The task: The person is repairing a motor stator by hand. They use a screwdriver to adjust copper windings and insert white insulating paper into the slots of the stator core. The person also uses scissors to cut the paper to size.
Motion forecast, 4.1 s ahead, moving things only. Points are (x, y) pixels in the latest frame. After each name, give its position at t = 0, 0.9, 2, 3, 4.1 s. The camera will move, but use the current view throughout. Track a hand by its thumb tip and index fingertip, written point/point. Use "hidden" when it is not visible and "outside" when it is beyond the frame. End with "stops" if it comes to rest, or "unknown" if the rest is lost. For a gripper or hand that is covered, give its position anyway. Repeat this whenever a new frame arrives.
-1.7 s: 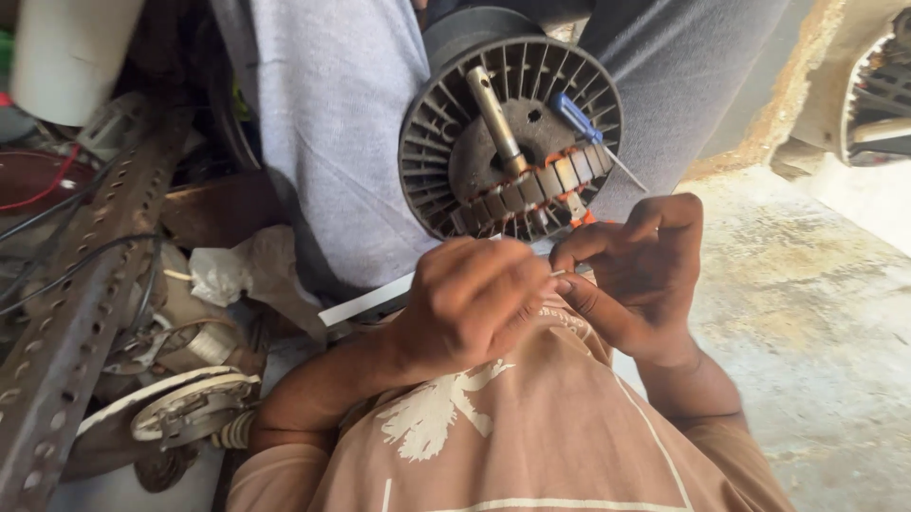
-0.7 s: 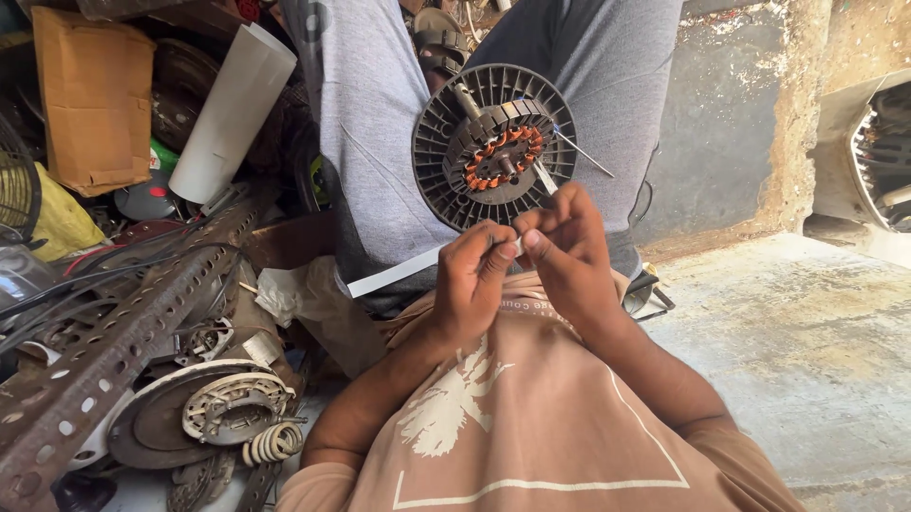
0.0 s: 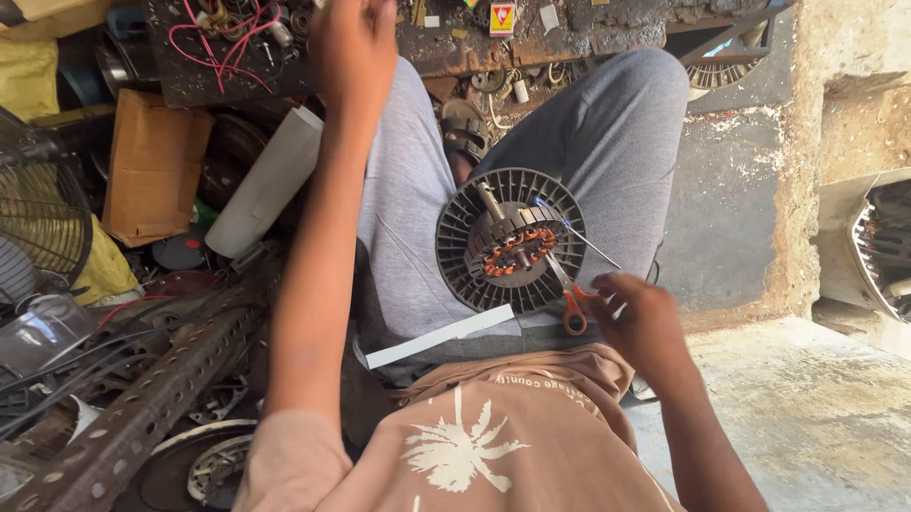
orange-handled scissors: (569, 296) (577, 303) (518, 347) (535, 341) (527, 331)
long white paper strip: (440, 337) (475, 299) (467, 311) (468, 307) (404, 357)
right hand: (590, 300)/(593, 286) (573, 317)/(567, 282) (525, 370)/(502, 336) (540, 360)/(525, 336) (543, 353)/(520, 325)

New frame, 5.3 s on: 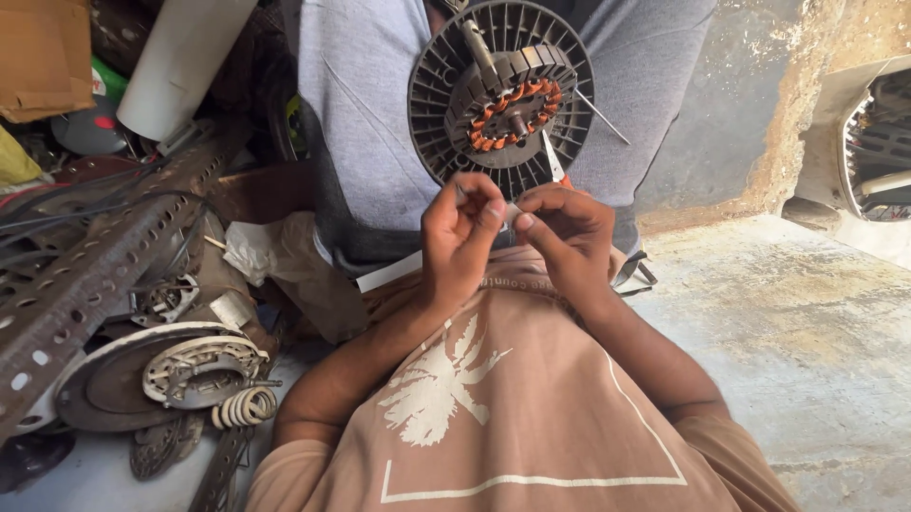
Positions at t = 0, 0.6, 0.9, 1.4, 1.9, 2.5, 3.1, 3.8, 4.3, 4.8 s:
small white paper piece: (511, 215) (531, 236) (535, 243) (534, 241) (523, 228) (526, 238) (540, 248) (529, 228) (542, 200) (533, 167)
left hand: (501, 203)/(499, 194) (530, 236)/(521, 239) (537, 246)/(526, 246) (542, 244)/(527, 242) (508, 223)/(518, 223) (527, 232)/(520, 234) (541, 244)/(534, 236) (525, 222)/(524, 220) (527, 195)/(518, 190) (525, 145)/(523, 129)
right hand: (519, 218)/(523, 211) (544, 234)/(535, 232) (543, 247)/(538, 241) (539, 235)/(541, 238) (520, 239)/(529, 222) (537, 243)/(536, 229) (546, 243)/(546, 236) (534, 239)/(541, 217) (542, 208)/(545, 196) (549, 137)/(561, 134)

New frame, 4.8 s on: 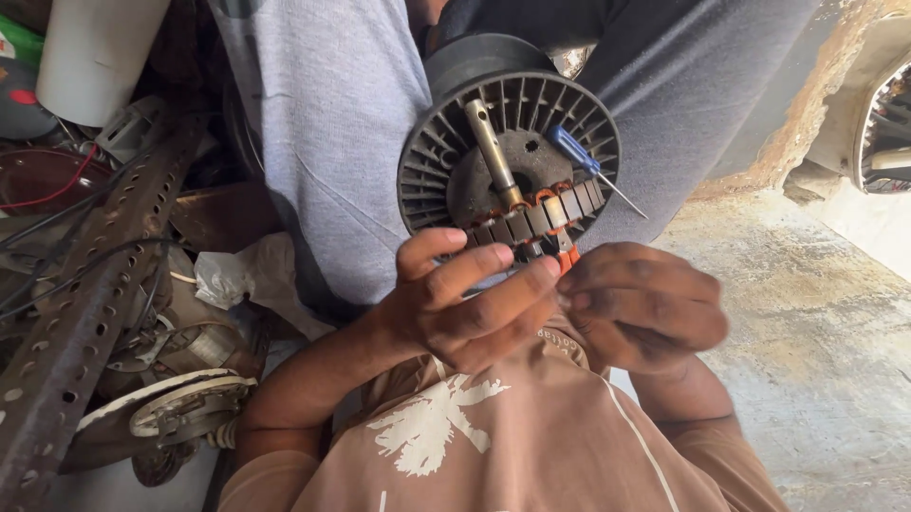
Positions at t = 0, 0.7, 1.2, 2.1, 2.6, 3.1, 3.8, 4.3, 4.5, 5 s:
motor stator with copper windings: (530, 220) (526, 227) (524, 228) (508, 224) (505, 215) (502, 214) (535, 234) stops
orange-handled scissors: (565, 256) hidden hidden hidden hidden hidden (587, 269) (583, 262) (589, 317) (534, 355)
long white paper strip: hidden hidden hidden hidden hidden hidden (420, 359) (460, 479) (467, 501) outside
small white paper piece: (552, 320) (542, 264) (537, 267) hidden hidden hidden hidden hidden hidden hidden
left hand: (545, 300)/(546, 291) (527, 263)/(522, 213) (522, 266)/(520, 222) (511, 269)/(505, 227) (517, 248)/(503, 229) (525, 259)/(500, 229) (486, 310)/(469, 300) (500, 357)/(492, 345) (498, 356)/(487, 350) (507, 352)/(505, 341)
right hand: (575, 293)/(590, 291) (562, 263)/(560, 256) (561, 261)/(553, 247) (535, 256)/(556, 251) (552, 273)/(591, 258) (569, 275)/(597, 253) (586, 283)/(603, 255) (580, 280)/(594, 247) (576, 317)/(576, 282) (536, 370)/(514, 344)

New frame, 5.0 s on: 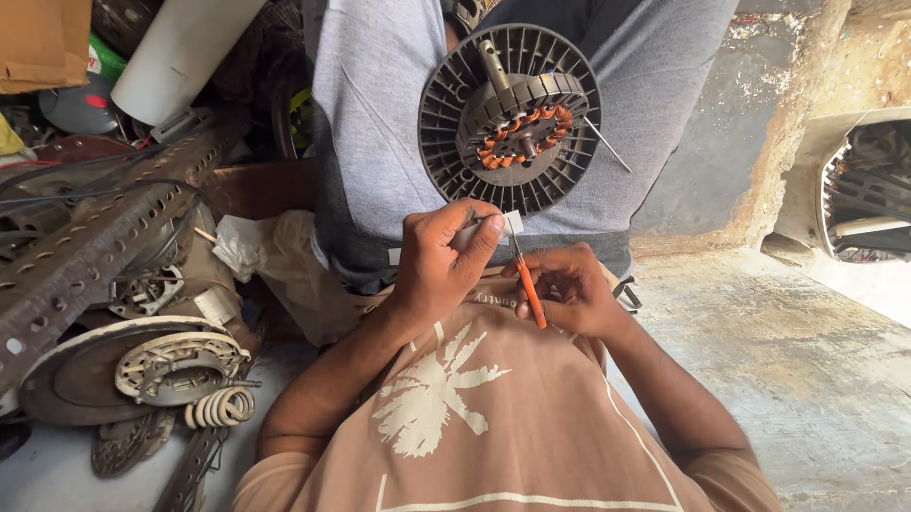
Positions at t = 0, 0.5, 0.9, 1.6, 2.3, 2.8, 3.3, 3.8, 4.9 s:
orange-handled scissors: (525, 277) (522, 279) (521, 277) (533, 264) (548, 232) (550, 242) hidden hidden (550, 246)
long white paper strip: (470, 233) (464, 234) (458, 235) (454, 227) (421, 254) stops
small white paper piece: hidden hidden hidden (529, 161) (531, 161) (541, 190) (543, 241) (545, 249) (532, 247)
left hand: (500, 215)/(498, 219) (496, 217)/(493, 228) (491, 215)/(492, 231) (486, 209)/(482, 208) (530, 186)/(526, 159) (536, 189)/(534, 186) (540, 238)/(537, 246) (547, 251)/(537, 257) (516, 236)/(516, 225)
right hand: (528, 303)/(507, 277) (512, 308)/(500, 274) (513, 303)/(505, 281) (532, 276)/(533, 249) (561, 253)/(573, 231) (562, 231)/(566, 213) (556, 232)/(548, 228) (554, 252)/(552, 246) (532, 245)/(539, 240)

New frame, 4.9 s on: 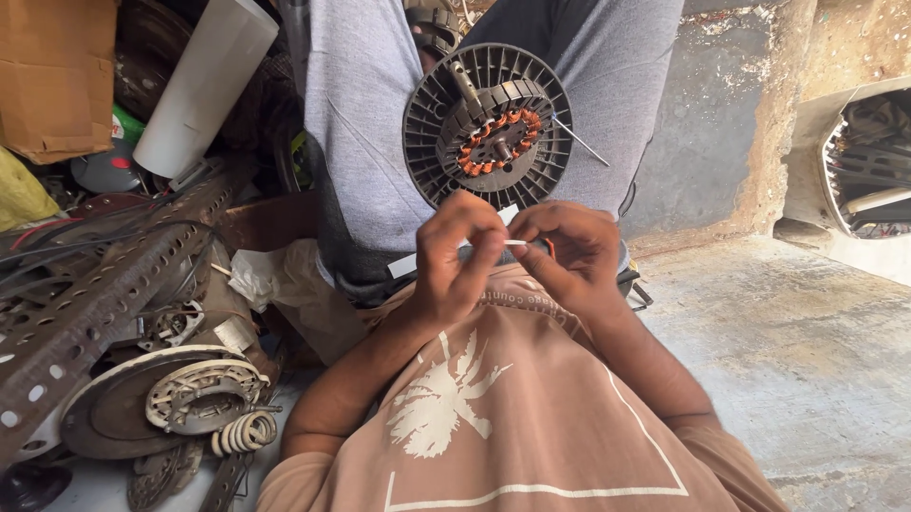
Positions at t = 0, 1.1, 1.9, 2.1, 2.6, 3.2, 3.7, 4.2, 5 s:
small white paper piece: (515, 243) (530, 251) (524, 235) (520, 235) (513, 176) (505, 107) (509, 105) (501, 120) hidden
left hand: (497, 234)/(498, 225) (528, 245)/(521, 241) (518, 231)/(517, 231) (521, 244)/(512, 228) (509, 179)/(504, 161) (500, 156)/(502, 152) (497, 164)/(505, 153) (502, 172)/(501, 159) (499, 172)/(499, 148)
right hand: (519, 244)/(525, 238) (538, 247)/(538, 239) (524, 249)/(533, 231) (526, 241)/(530, 233) (541, 163)/(548, 158) (524, 135)/(522, 118) (514, 141)/(528, 128) (522, 145)/(520, 133) (522, 145)/(529, 147)

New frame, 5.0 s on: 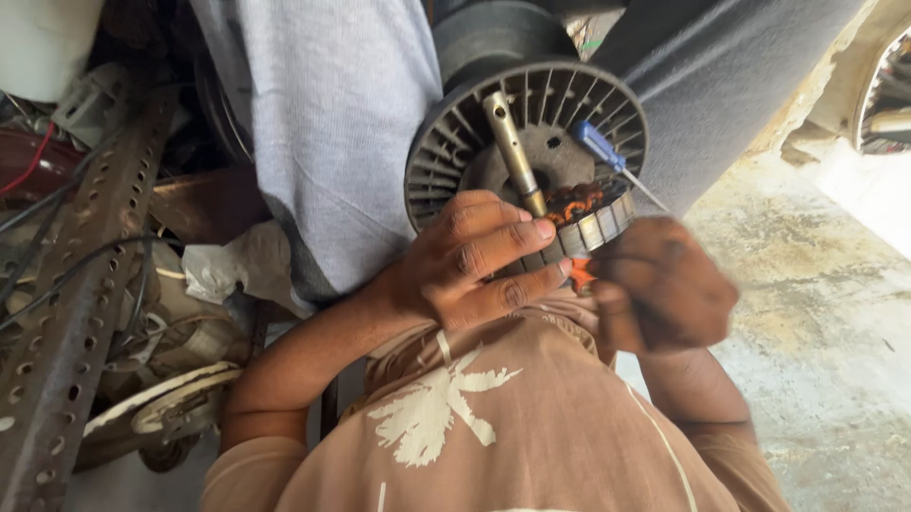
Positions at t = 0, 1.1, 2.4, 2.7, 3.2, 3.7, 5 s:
motor stator with copper windings: (558, 230) (567, 217) (562, 220) (561, 224) (560, 225) (556, 227) (544, 207)
small white paper piece: hidden (537, 319) (584, 249) (578, 255) hidden hidden hidden
left hand: (558, 281)/(569, 274) (535, 323)/(520, 313) (560, 255)/(565, 257) (563, 271)/(567, 264) (559, 282)/(565, 270) (556, 280)/(565, 270) (572, 261)/(521, 172)
right hand: (600, 266)/(607, 260) (539, 325)/(537, 310) (611, 250)/(600, 248) (597, 248)/(593, 247) (574, 275)/(589, 253) (584, 259)/(578, 249) (587, 260)/(625, 248)

